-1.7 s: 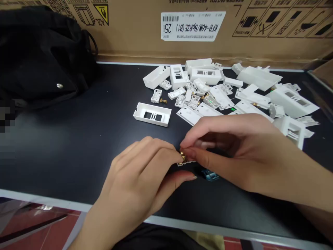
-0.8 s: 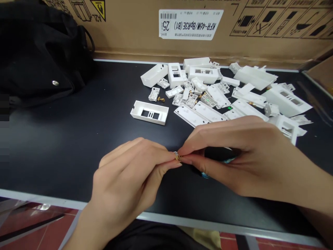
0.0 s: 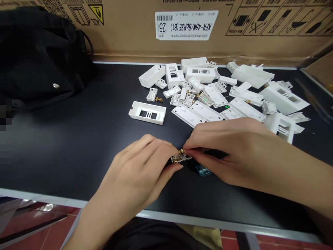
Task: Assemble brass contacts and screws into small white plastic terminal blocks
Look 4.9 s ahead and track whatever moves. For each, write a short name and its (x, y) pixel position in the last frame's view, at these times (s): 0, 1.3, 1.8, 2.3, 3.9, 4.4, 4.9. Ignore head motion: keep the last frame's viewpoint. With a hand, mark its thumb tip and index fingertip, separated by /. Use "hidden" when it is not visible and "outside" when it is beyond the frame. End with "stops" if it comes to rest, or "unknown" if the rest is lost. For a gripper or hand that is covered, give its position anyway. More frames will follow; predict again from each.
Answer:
white terminal block with brass contacts: (181, 158) (182, 156) (182, 153) (177, 148) (184, 147) stops
left hand: (176, 164)/(176, 157) (162, 140)/(149, 156) unknown
right hand: (194, 148)/(189, 157) (197, 153)/(201, 161) (196, 153)/(199, 162) (190, 144)/(194, 151) (196, 144)/(196, 152) (193, 143)/(195, 154) unknown

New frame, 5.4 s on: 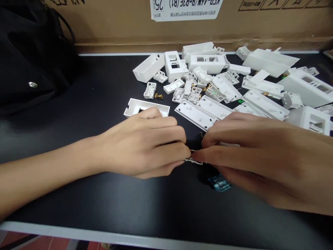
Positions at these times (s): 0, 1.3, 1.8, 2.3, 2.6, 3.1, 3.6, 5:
white terminal block with brass contacts: (194, 159) (193, 158) (193, 158) (194, 158) (194, 157) (193, 156) (194, 157) (205, 147)
left hand: (181, 158)/(182, 156) (181, 159)/(183, 154) (183, 161)/(183, 154) (182, 160)/(184, 156) (180, 159)/(184, 155) (182, 159)/(181, 156) (186, 161)/(183, 157) (201, 154)/(193, 148)

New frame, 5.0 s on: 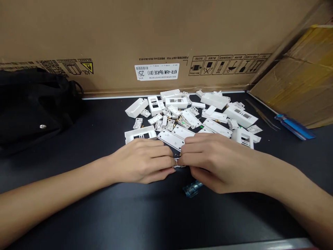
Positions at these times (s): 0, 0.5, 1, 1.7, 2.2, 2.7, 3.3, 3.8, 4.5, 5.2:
clear teal screwdriver: (195, 187) (195, 187) (195, 187) (195, 187) (195, 187) (273, 123) (278, 128) stops
small white terminal block: hidden hidden hidden hidden hidden (170, 125) (170, 125) (170, 125) (170, 125) (163, 126)
left hand: (174, 169)/(170, 166) (174, 170)/(169, 163) (162, 140)/(160, 140) (161, 137)/(160, 135) (169, 162)/(167, 157) (170, 164)/(169, 157) (165, 144)/(166, 140) (164, 147)/(160, 144) (159, 124)/(158, 115) (168, 130)/(165, 127)
right hand: (192, 166)/(196, 174) (195, 160)/(197, 169) (195, 152)/(195, 153) (202, 158)/(206, 150) (204, 171)/(205, 157) (258, 115)/(263, 111) (243, 102)/(248, 106) (194, 139)/(195, 138) (193, 139)/(199, 139) (193, 140)/(199, 141)

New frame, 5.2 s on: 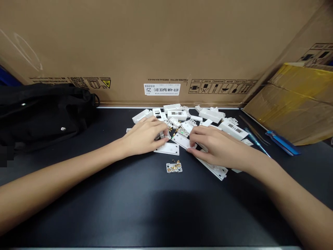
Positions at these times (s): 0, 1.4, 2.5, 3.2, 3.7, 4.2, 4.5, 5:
small white ribbed terminal block: hidden (195, 134) (192, 133) (189, 127) (185, 124) (185, 152) (189, 150) (188, 151)
left hand: (168, 139)/(165, 136) (164, 134)/(165, 131) (166, 137)/(169, 134) (169, 139)/(168, 134) (169, 139)/(167, 135) (168, 141)/(165, 139) (167, 141)/(165, 140) (165, 160)/(166, 156)
right hand: (189, 148)/(195, 150) (189, 136)/(188, 134) (185, 136)/(188, 133) (194, 130)/(192, 131) (195, 127)/(186, 127) (188, 155)/(195, 154) (193, 155)/(200, 152) (186, 151)/(184, 150)

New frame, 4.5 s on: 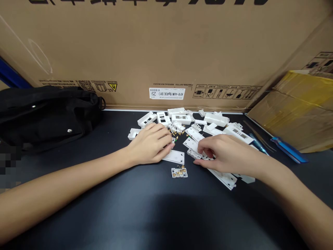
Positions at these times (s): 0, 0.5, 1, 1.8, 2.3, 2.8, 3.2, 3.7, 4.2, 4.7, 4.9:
long white cover plate: (174, 157) (176, 157) (168, 159) stops
small white terminal block with holes: hidden hidden hidden (172, 128) (172, 128) (172, 128) (173, 128) (178, 126) (183, 143) (179, 153) (179, 153)
left hand: (173, 146)/(170, 144) (171, 165)/(171, 161) (161, 159)/(161, 160) (159, 157)/(160, 158) (160, 157)/(160, 158) (160, 157)/(160, 158) (159, 157)/(160, 158) (160, 156)/(160, 158) (160, 156)/(158, 158) (161, 154)/(157, 157) (161, 154)/(157, 157)
right hand: (198, 160)/(205, 158) (192, 157)/(189, 155) (188, 145)/(185, 143) (184, 129)/(179, 125) (191, 126)/(189, 124) (193, 126)/(195, 125) (171, 129)/(179, 131) (179, 127)/(176, 124) (182, 145)/(186, 146) (179, 126)/(181, 131) (181, 122)/(180, 127)

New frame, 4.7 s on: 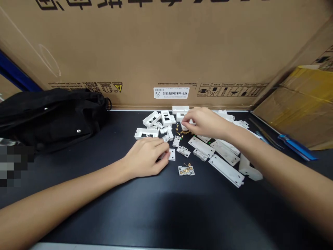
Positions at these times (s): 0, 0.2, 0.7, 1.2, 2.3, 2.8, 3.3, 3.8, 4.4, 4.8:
left hand: (168, 152)/(163, 156) (168, 152)/(164, 155) (167, 153)/(163, 156) (169, 152)/(163, 155) (180, 154)/(180, 153) stops
right hand: (185, 125)/(186, 130) (186, 120)/(185, 125) (183, 120)/(182, 124) (182, 124)/(180, 124) (208, 152)/(210, 154) (205, 150)/(211, 153) (205, 150)/(210, 154) (205, 150)/(210, 155) (207, 155)/(209, 159) (203, 154)/(206, 159)

